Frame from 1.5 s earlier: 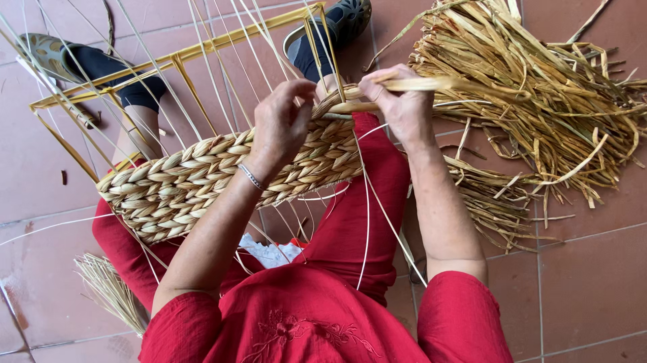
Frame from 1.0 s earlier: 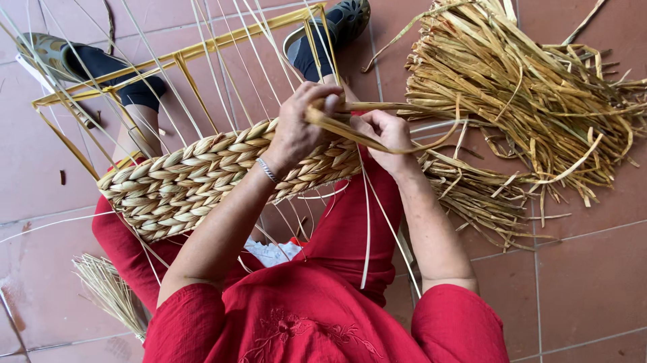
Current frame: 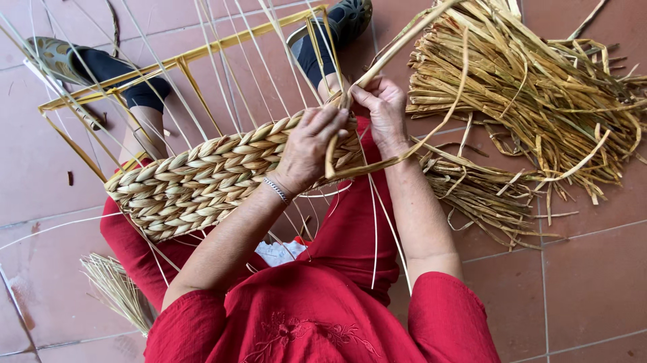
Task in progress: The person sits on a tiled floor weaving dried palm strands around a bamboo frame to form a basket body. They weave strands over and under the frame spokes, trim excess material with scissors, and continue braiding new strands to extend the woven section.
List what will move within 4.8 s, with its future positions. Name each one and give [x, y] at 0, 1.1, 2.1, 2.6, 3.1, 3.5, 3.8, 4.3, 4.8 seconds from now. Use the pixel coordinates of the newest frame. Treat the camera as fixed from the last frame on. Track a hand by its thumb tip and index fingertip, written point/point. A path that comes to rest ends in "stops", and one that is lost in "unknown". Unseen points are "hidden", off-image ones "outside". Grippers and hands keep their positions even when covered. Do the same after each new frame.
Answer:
long dried palm strand: [394, 159] [385, 169] [324, 216] [340, 203] [347, 204] [345, 207] [340, 208] [352, 207] [158, 94]
long dried palm strand: [409, 34] [330, 50] [393, 117] [375, 67] [357, 63] [158, 125] [181, 177] [184, 151] [153, 167]
left hand: [343, 135]/[344, 111] [330, 105]/[328, 84] [324, 163]/[336, 143] [328, 89]/[318, 83] [313, 116]/[317, 88] [277, 138]/[279, 126] [255, 165]/[245, 163] [310, 184]/[345, 162] [285, 95]/[288, 80]
right hand: [356, 86]/[360, 84] [353, 90]/[347, 94] [340, 88]/[331, 78] [341, 88]/[334, 76] [327, 94]/[321, 92] [327, 90]/[327, 87] [324, 86]/[332, 54] [324, 82]/[316, 70] [331, 106]/[320, 91]

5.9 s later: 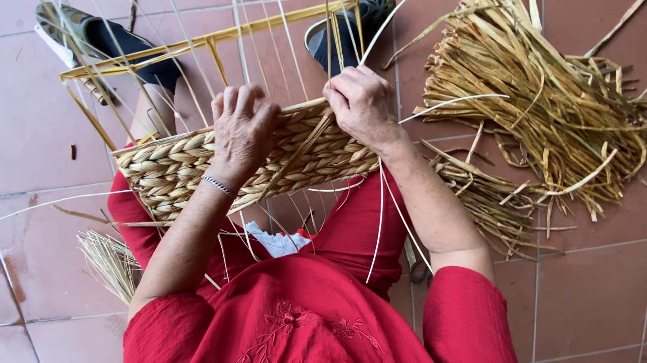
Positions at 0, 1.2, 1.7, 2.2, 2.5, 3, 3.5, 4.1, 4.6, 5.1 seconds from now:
long dried palm strand: [192, 135] hidden [234, 124] [234, 124] [234, 124] [196, 128] [199, 92] [202, 88] [172, 89] [188, 134]
long dried palm strand: [273, 182] [268, 174] [268, 174] [268, 174] [268, 174] [273, 180] [197, 221] [221, 187] [173, 101] [206, 20]
long greenish-tan palm strand: hidden [465, 115] [391, 153] [207, 188] [185, 172] [160, 154] [166, 136] [188, 130] [180, 136] [189, 168]
left hand: [275, 118]/[274, 111] [243, 121]/[240, 116] [348, 175]/[351, 154] [30, 161]/[47, 140] [49, 164]/[21, 135] [314, 100]/[310, 88] [341, 103]/[334, 96] [285, 153]/[290, 139] [275, 101]/[286, 84] [309, 61]/[307, 62]
right hand: [327, 87]/[334, 92] [445, 123]/[449, 114] [414, 165]/[415, 159] [343, 164]/[348, 149] [361, 109]/[361, 99] [345, 92]/[347, 85] [349, 96]/[352, 93] [336, 78]/[321, 73] [331, 92]/[328, 89] [337, 87]/[332, 82]

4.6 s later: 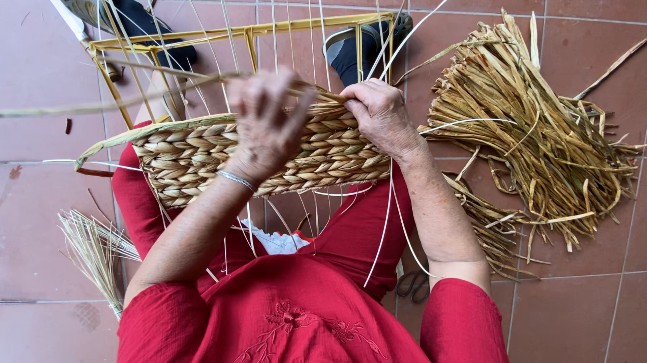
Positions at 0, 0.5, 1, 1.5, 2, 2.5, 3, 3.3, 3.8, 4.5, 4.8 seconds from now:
long dried palm strand: [192, 75] [200, 122] [199, 129] [199, 138] [246, 167] [293, 127] [207, 145] [309, 123] [293, 144] [269, 176] [270, 177]
long dried palm strand: [192, 87] [236, 13] [165, 104] [265, 176] [205, 181] hidden hidden hidden hidden [255, 159] [259, 156]
long greenish-tan palm strand: [192, 122] [195, 155] [197, 182] [188, 183] [215, 123] [192, 103] [212, 55] [211, 90] [195, 130] [191, 146] [225, 123]
left hand: [293, 100]/[307, 85] [328, 67]/[325, 68] [315, 121]/[310, 90] [281, 133]/[279, 127] [290, 169]/[287, 150] [264, 109]/[265, 97] [323, 82]/[317, 67] [309, 59]/[313, 62] [300, 112]/[291, 80] [245, 135]/[236, 134] [158, 138]/[142, 139]
right hand: [346, 99]/[343, 96] [351, 96]/[347, 90] [338, 96]/[334, 97] [341, 87]/[343, 93] [338, 81]/[331, 72] [331, 108]/[326, 97] [343, 94]/[340, 89] [350, 88]/[347, 83] [331, 95]/[331, 97] [328, 86]/[332, 86] [402, 81]/[414, 70]

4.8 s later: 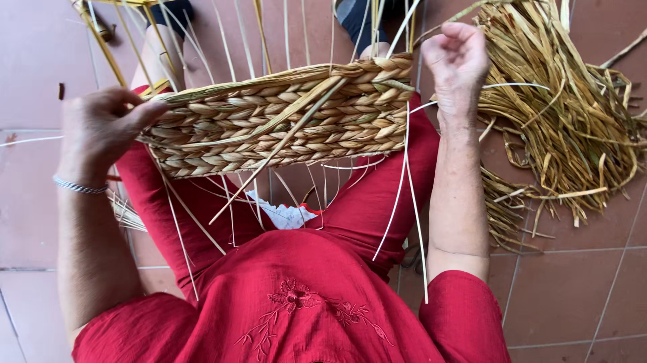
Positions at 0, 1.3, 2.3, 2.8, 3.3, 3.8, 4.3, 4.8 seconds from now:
woven basket on bamboo frame: [277, 117] [188, 80] [270, 107] [275, 110] [265, 113] [279, 110] [284, 115] [299, 108]
dark metal scissors: [413, 256] [405, 244] [456, 228] [404, 110] [394, 104] [442, 106] [405, 102] [378, 90]
long greenish-tan palm strand: [227, 89] [145, 40] [170, 86] [170, 86] [170, 86] [201, 84] [226, 83] [237, 85]
left hand: [157, 104]/[141, 106] [27, 98]/[26, 95] [359, 79]/[366, 68] [360, 69]/[360, 71] [362, 70]/[370, 71] [267, 48]/[282, 45] [174, 118]/[168, 106] [169, 105]/[162, 101]
right hand: [420, 43]/[434, 31] [399, 228]/[402, 227] [453, 222]/[460, 217] [387, 132]/[415, 94] [369, 120]/[393, 81] [418, 127]/[448, 94] [394, 131]/[419, 86] [376, 115]/[379, 69]

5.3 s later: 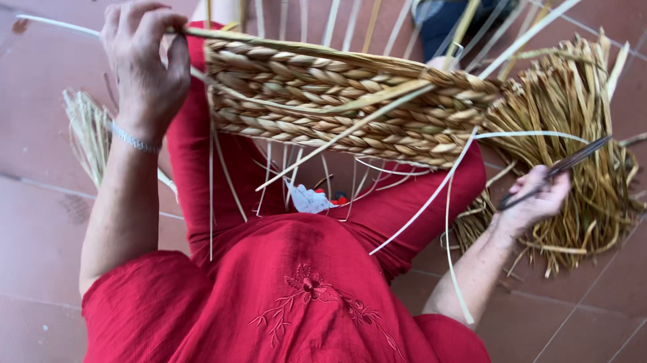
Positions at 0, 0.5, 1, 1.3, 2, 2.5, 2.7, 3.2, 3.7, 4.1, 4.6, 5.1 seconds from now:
woven basket on bamboo frame: [344, 101] [327, 92] [325, 92] [336, 99] [330, 99] [328, 102] [331, 101] [328, 100] [329, 96] [328, 95] [334, 103] [337, 100]
dark metal scissors: [554, 171] [446, 209] hidden hidden hidden hidden hidden [471, 212] stops
long dried palm strand: [318, 108] hidden hidden hidden outside outside outside [258, 57] hidden hidden hidden hidden
long greenish-tan palm strand: [283, 46] [272, 42] [272, 42] [257, 43] [243, 72] [238, 92] [215, 88] [201, 86] [252, 82] outside outside [219, 31]
left hand: [180, 51]/[185, 30] [329, 122]/[327, 85] [302, 109]/[293, 98] [295, 85]/[289, 78] [397, 36]/[391, 23] [369, 81]/[374, 64] [340, 66]/[346, 28] [305, 73]/[307, 62] [286, 94]/[286, 80] [327, 85]/[336, 69] [352, 3]/[351, 15] [321, 67]/[320, 29]
right hand: [533, 165]/[547, 163] [427, 204]/[449, 201] [448, 139]/[459, 120] [391, 89]/[395, 52] [403, 63]/[403, 55] [385, 60]/[387, 58] [382, 65]/[386, 64] [387, 52]/[391, 55] [376, 56]/[375, 44] [368, 62]/[371, 54] [379, 64]/[380, 51] [373, 61]/[374, 61]

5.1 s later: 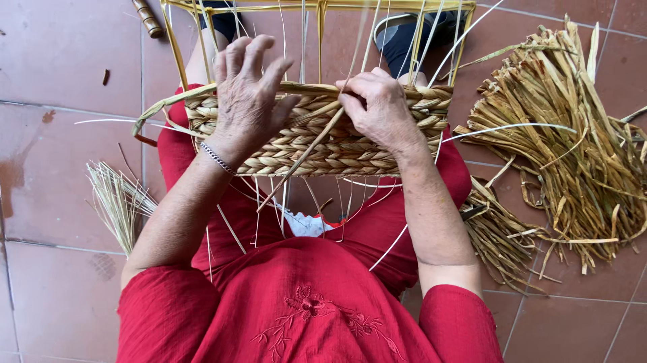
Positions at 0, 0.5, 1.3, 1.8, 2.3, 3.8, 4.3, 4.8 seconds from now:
woven basket on bamboo frame: [317, 129] [318, 131] [319, 129] [320, 130] [318, 131] [241, 136] [254, 129] [314, 129]
long greenish-tan palm strand: [207, 90] [227, 90] [223, 95] [210, 124] [227, 127] [232, 108] stops
brown dried palm strand: hidden hidden hidden hidden hidden [489, 137] [510, 131] [335, 154]
left hand: [296, 103]/[287, 72] [312, 142]/[295, 113] [321, 77]/[327, 58] [319, 64]/[325, 36] [268, 74]/[269, 71] [66, 74]/[76, 86] [89, 99]/[100, 94] [266, 146]/[283, 121]
right hand: [343, 89]/[344, 89] [339, 79]/[335, 62] [338, 70]/[344, 60] [334, 84]/[326, 80] [332, 82]/[331, 68] [470, 145]/[485, 115] [505, 146]/[511, 142] [384, 186]/[391, 186]

